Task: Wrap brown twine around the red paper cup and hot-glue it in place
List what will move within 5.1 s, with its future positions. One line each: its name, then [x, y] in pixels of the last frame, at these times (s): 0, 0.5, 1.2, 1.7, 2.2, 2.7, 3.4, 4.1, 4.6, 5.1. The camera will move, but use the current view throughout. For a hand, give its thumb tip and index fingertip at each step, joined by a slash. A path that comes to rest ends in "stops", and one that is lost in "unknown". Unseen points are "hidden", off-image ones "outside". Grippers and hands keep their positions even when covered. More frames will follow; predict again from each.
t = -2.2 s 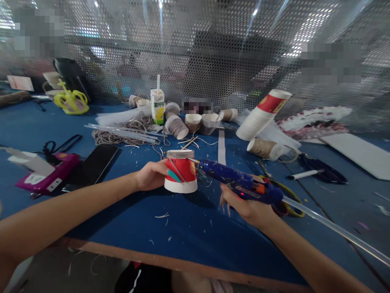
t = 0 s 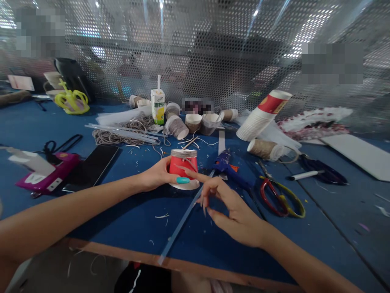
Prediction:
red paper cup with twine band: [184, 168] [185, 170] [184, 171] [184, 171] [185, 172] [189, 180] [190, 178] [189, 178] [190, 178] [183, 165]
left hand: [188, 181]/[192, 167] [188, 183]/[193, 166] [187, 183]/[193, 166] [184, 182]/[191, 168] [188, 185]/[192, 169] [194, 199]/[198, 171] [194, 195]/[197, 171] [193, 194]/[197, 170] [193, 192]/[196, 170] [182, 166]/[189, 162]
right hand: [210, 209]/[205, 202] [212, 205]/[213, 191] [224, 196]/[227, 178] [229, 185]/[231, 171] [224, 169]/[227, 166] [210, 191]/[223, 178] [211, 185]/[222, 179] [210, 186]/[222, 177] [219, 175]/[230, 169] [244, 150]/[239, 150]

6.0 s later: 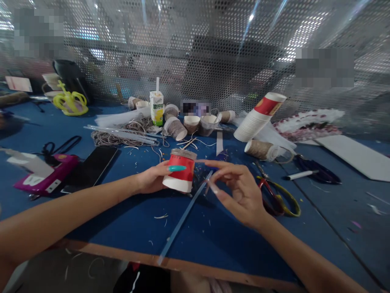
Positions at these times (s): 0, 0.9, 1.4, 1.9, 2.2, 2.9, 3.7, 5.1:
red paper cup with twine band: [180, 170] [181, 175] [181, 176] [181, 177] [181, 176] [182, 178] [184, 176] [180, 166]
left hand: [176, 170]/[189, 165] [176, 188]/[193, 169] [177, 189]/[192, 168] [176, 188]/[193, 171] [175, 188]/[192, 170] [179, 190]/[194, 173] [186, 187]/[194, 169] [159, 159]/[154, 159]
right hand: [215, 186]/[218, 178] [219, 201]/[212, 192] [224, 194]/[215, 186] [225, 188]/[219, 188] [233, 177]/[220, 183] [233, 181]/[218, 184] [229, 184]/[213, 185] [207, 174]/[202, 191]

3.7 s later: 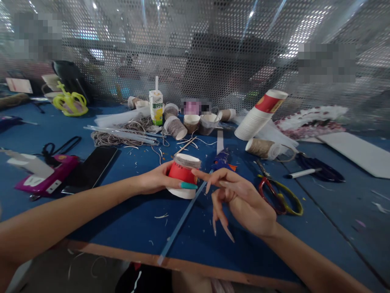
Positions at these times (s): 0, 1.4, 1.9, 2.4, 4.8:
red paper cup with twine band: [184, 175] [180, 165] stops
length of brown twine: hidden hidden [173, 99] [178, 67] [304, 51]
left hand: [185, 187]/[194, 169] [159, 159]/[154, 158] [171, 99]/[163, 114] [149, 37]/[154, 68] [194, 141]/[201, 119]
right hand: [229, 183]/[213, 184] [206, 174]/[202, 191] [174, 130]/[182, 106] [180, 110]/[187, 120] unknown

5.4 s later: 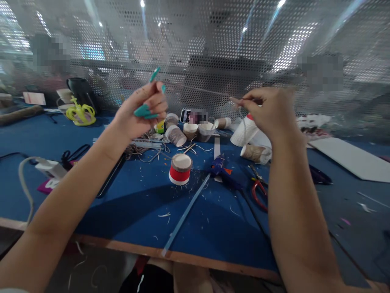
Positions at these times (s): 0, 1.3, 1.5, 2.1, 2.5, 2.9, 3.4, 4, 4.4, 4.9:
blue hot glue gun: [222, 171] [222, 171] [217, 169] [222, 164] [239, 156] [226, 160] [224, 177] [220, 180] stops
length of brown twine: [204, 90] [204, 149] [198, 150] stops
left hand: [158, 86]/[162, 94] [175, 152]/[178, 150] [160, 163]/[179, 143] [184, 179]/[175, 152] [177, 161]/[180, 161] [181, 177]/[180, 161] [182, 184]/[184, 162] [182, 185]/[185, 163] [182, 185]/[183, 163] [179, 183]/[184, 163]

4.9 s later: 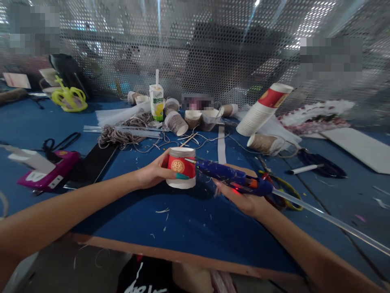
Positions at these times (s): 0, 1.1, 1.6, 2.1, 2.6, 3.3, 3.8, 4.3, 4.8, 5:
red paper cup with twine band: [182, 168] [175, 155] [152, 135] [153, 136] [158, 139] [179, 164] stops
blue hot glue gun: [233, 177] [239, 160] [246, 172] stops
length of brown twine: [202, 138] [202, 138] [197, 142] [201, 137] [184, 144] [210, 143] [204, 147] [202, 146] [197, 148] [193, 149]
left hand: [180, 177]/[186, 154] [184, 165]/[169, 142] [164, 137]/[146, 120] [162, 137]/[148, 127] [169, 143]/[155, 130] [186, 176]/[177, 144] [187, 176]/[181, 145] [186, 174]/[180, 143] [184, 168]/[186, 148] [176, 161]/[188, 146]
right hand: [214, 179]/[219, 187] [227, 166]/[244, 161] [203, 135]/[202, 136] [173, 145]/[172, 138] [180, 140]/[182, 145] [214, 132]/[218, 140] [208, 141]/[207, 141] [210, 139]/[209, 145] [204, 140]/[204, 144] [203, 142]/[203, 145]

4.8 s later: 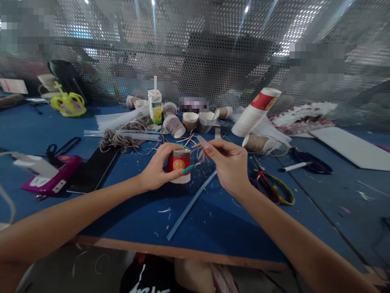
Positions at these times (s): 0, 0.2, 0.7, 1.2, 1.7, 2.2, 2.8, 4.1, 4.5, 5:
length of brown twine: [196, 151] [192, 151] [190, 153] [187, 155] [189, 155] [192, 158] stops
left hand: [185, 169]/[186, 150] [177, 163]/[188, 149] [171, 159]/[185, 147] [177, 168]/[185, 146] [177, 164]/[184, 147] [175, 165]/[184, 147] [175, 162]/[183, 147] [175, 163]/[183, 150] [178, 164]/[185, 152] [179, 163]/[184, 152]
right hand: [202, 143]/[202, 147] [201, 145]/[201, 148] [196, 150]/[196, 150] [198, 151]/[200, 152] [197, 152]/[198, 154] [197, 155]/[197, 157] [197, 156]/[197, 159] [196, 155]/[202, 156] [196, 155]/[205, 153] [196, 154]/[204, 153]

